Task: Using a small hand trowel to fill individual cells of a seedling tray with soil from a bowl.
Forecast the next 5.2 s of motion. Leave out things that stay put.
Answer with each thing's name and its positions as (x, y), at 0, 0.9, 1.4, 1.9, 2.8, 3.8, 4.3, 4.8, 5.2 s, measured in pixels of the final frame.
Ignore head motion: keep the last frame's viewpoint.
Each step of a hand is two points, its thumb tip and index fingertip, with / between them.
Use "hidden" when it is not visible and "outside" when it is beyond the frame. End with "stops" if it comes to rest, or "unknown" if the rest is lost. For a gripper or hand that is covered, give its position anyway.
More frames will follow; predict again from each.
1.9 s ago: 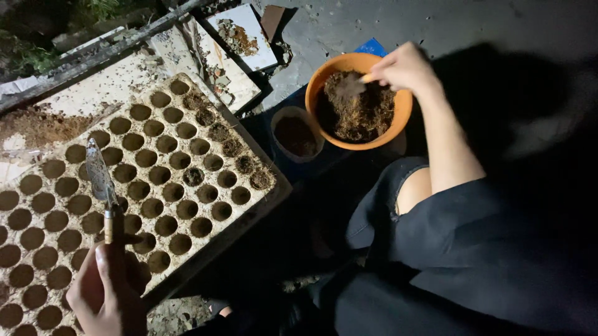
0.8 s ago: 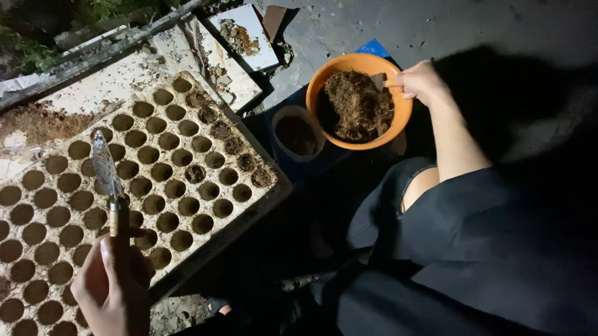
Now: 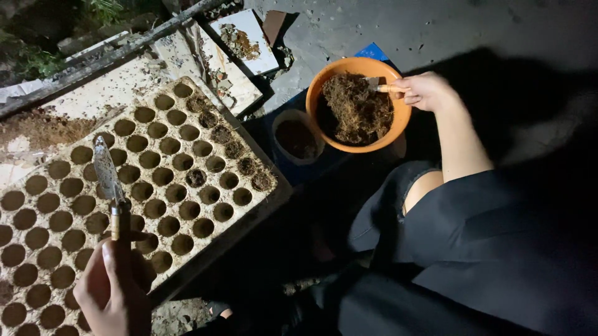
pointed metal hand trowel with wooden handle: (116, 200) (116, 196) (140, 186) (115, 189) (184, 118) (187, 134) (174, 125) (183, 133) (188, 127)
flat mini shovel with orange wooden handle: (387, 88) (392, 75) (353, 57) (244, 86) (244, 91) (237, 78) stops
left hand: (114, 250)/(122, 236) (116, 248)/(122, 235) (139, 235)/(144, 222) (124, 234)/(142, 217) (184, 145)/(177, 124) (177, 150)/(187, 140) (170, 148)/(173, 133) (174, 150)/(186, 141) (179, 157)/(182, 137)
right hand: (397, 84)/(391, 89) (413, 73)/(403, 74) (378, 52)/(375, 58) (258, 77)/(258, 92) (254, 81)/(256, 92) (251, 54)/(250, 66) (252, 52)/(247, 62) stops

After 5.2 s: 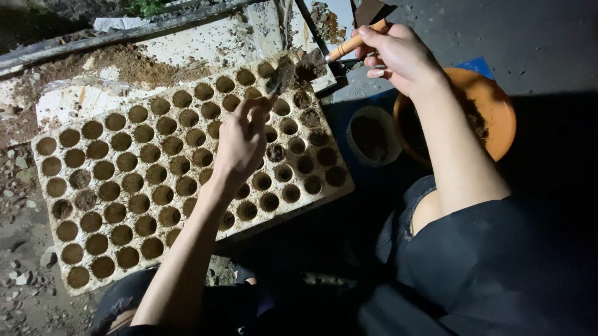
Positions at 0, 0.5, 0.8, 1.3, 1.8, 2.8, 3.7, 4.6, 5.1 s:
pointed metal hand trowel with wooden handle: (274, 93) (274, 100) (269, 97) (281, 101) (275, 99) (261, 90) (261, 93) (270, 102) (271, 102)
left hand: (258, 121)/(264, 102) (259, 116)/(268, 110) (259, 118)/(266, 103) (265, 118)/(274, 106) (260, 112)/(267, 102) (252, 109)/(256, 96) (253, 108)/(259, 97) (254, 118)/(263, 109) (259, 115)/(270, 106)
right hand: (363, 31)/(353, 38) (366, 30)/(358, 40) (370, 29)/(362, 38) (368, 29)/(360, 39) (371, 30)/(362, 42) (370, 37)/(363, 44) (368, 48)/(362, 56) (367, 38)/(359, 48) (369, 29)/(359, 36)

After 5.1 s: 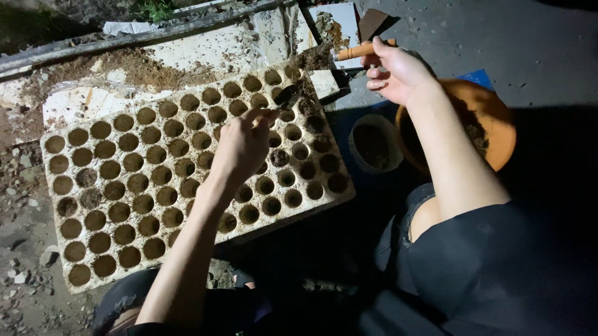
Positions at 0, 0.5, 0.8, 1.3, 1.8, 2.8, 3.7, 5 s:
pointed metal hand trowel with wooden handle: (278, 107) (229, 102) (223, 117) (236, 119) (237, 120) (238, 118) (262, 118) (265, 112)
flat mini shovel with orange wooden handle: (344, 54) (341, 52) (340, 52) (317, 45) (318, 49) (329, 46) (339, 63) (346, 57)
left hand: (266, 119)/(276, 111) (221, 122)/(229, 109) (213, 140)/(218, 126) (224, 143)/(234, 128) (224, 141)/(232, 128) (225, 141)/(233, 128) (250, 141)/(256, 123) (256, 131)/(262, 118)
right hand: (375, 38)/(365, 45) (372, 32)/(362, 39) (365, 29)/(356, 38) (316, 36)/(315, 34) (321, 44)/(317, 43) (352, 14)/(344, 24) (365, 35)/(354, 55) (373, 28)/(361, 48)

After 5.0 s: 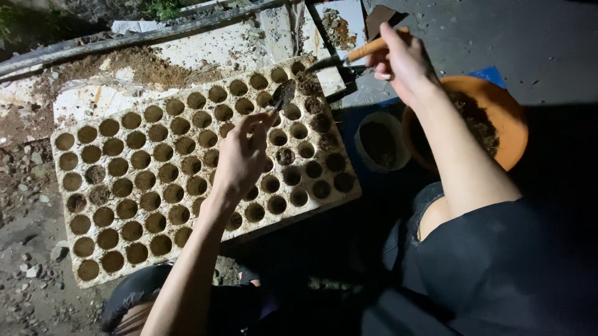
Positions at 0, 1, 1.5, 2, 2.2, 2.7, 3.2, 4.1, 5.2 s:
pointed metal hand trowel with wooden handle: (273, 110) (255, 104) (260, 108) stops
flat mini shovel with orange wooden handle: (354, 56) (349, 61) (340, 51) (351, 56) (339, 51) (358, 43) (347, 41) (359, 40) (349, 58)
left hand: (263, 130)/(270, 117) (246, 123)/(253, 108) (251, 124)/(257, 114) (253, 122)/(259, 113) (253, 125)/(262, 113) (252, 124)/(259, 113) (253, 124)/(260, 114) (252, 124)/(258, 112) (254, 123)/(262, 116)
right hand: (382, 27)/(370, 47) (376, 49)/(369, 46) (367, 42)/(358, 37) (382, 35)/(371, 35) (366, 38)/(357, 36) (381, 14)/(376, 24) (368, 17)/(361, 24) (386, 6)/(380, 17) (374, 21)/(368, 38)

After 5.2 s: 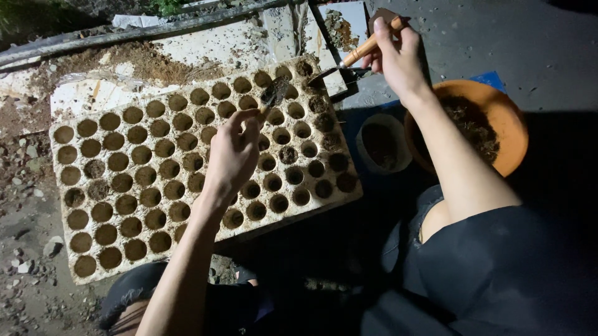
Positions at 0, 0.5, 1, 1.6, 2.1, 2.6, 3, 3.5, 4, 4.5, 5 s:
pointed metal hand trowel with wooden handle: (265, 109) (272, 111) (269, 108) (263, 81) (280, 65) (272, 73) (280, 66) (277, 64) (276, 70) (275, 64) (273, 69)
flat mini shovel with orange wooden handle: (352, 58) (342, 49) (334, 49) (335, 52) (352, 20) (349, 27) (356, 40) (338, 68) (330, 76) (334, 72) (328, 75)
left hand: (257, 121)/(263, 115) (261, 128)/(269, 118) (259, 123)/(267, 115) (258, 87)/(258, 82) (271, 67)/(261, 58) (262, 60)/(252, 69) (270, 53)/(252, 63) (273, 57)/(255, 61) (264, 54)/(263, 50) (268, 54)/(250, 60) (266, 58)/(251, 61)
right hand: (378, 21)/(372, 38) (368, 24)/(362, 34) (350, 30)/(346, 34) (344, 26)/(342, 31) (375, 2)/outside (382, 2)/outside (383, 5)/(381, 10) (354, 45)/(347, 71) (345, 54)/(338, 63) (350, 51)/(340, 65) (345, 54)/(338, 64)

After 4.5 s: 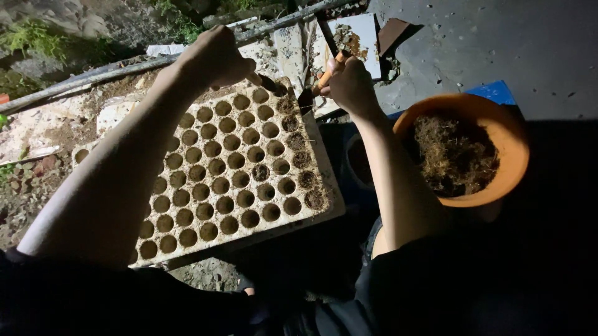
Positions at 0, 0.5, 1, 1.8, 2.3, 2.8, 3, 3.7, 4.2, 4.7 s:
pointed metal hand trowel with wooden handle: (260, 80) (262, 85) (262, 84) (262, 89) (255, 87) (254, 93) (232, 109) (189, 144) (167, 141) (172, 140)
flat mini shovel with orange wooden handle: (320, 83) (318, 86) (317, 85) (315, 88) (315, 87) (321, 84) (338, 51) (306, 80) (306, 82) (312, 82)
left hand: (252, 72)/(235, 79) (253, 76)/(242, 79) (252, 74)/(241, 83) (247, 81)/(242, 88) (246, 80)/(235, 92) (248, 92)/(244, 104) (216, 117)/(223, 116) (166, 167)/(181, 166) (150, 171)/(160, 177) (154, 171)/(163, 178)
right hand: (334, 61)/(328, 75) (333, 63)/(331, 73) (328, 63)/(331, 74) (327, 66)/(324, 78) (327, 64)/(326, 74) (337, 53)/(332, 66) (353, 25)/(351, 30) (313, 46)/(317, 54) (310, 53)/(318, 66) (318, 45)/(323, 60)

